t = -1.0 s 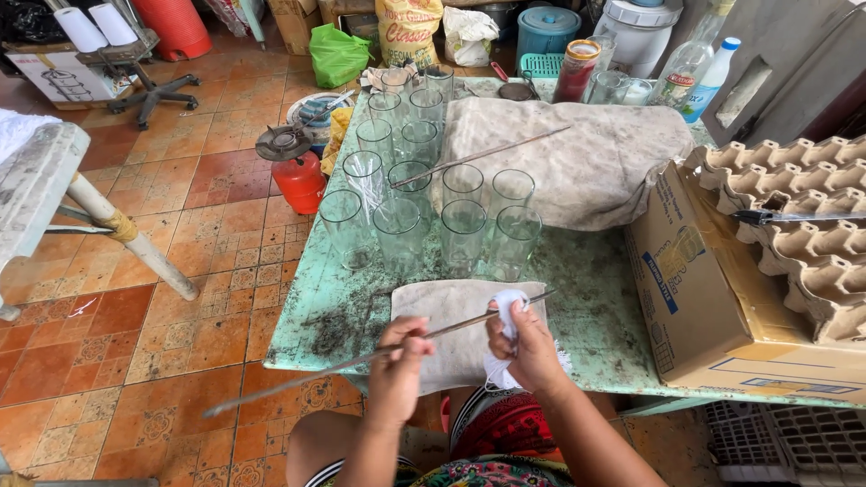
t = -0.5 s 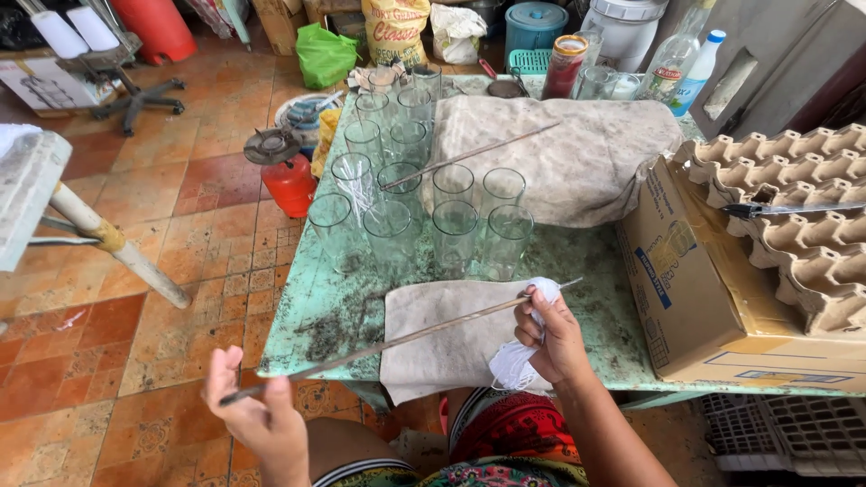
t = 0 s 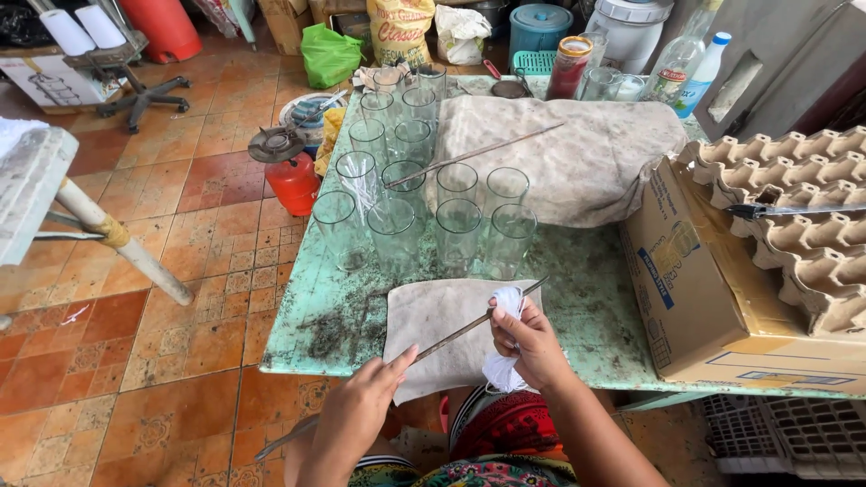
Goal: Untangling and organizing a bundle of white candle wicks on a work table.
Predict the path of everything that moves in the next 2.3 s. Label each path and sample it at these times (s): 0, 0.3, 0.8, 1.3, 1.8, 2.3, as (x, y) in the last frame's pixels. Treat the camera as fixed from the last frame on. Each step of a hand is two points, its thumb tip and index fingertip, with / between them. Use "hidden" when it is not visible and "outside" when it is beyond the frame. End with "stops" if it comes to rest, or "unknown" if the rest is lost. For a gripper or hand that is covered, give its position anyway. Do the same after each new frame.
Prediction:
long thin metal rod: (403, 364) (379, 381) (382, 385) (400, 390) (396, 352) (432, 302)
bundle of white candle wicks: (506, 338) (510, 337) (509, 341) (501, 348) (480, 310) (514, 316)
left hand: (398, 382)/(411, 344) (368, 399)/(382, 363) (374, 399)/(389, 366) (404, 401)/(416, 373) (394, 363)/(398, 331) (415, 309)/(434, 285)
right hand: (495, 312)/(493, 306) (497, 317)/(496, 302) (491, 325)/(498, 318) (525, 297)/(480, 319) (491, 323)/(493, 276) (478, 279)/(486, 277)

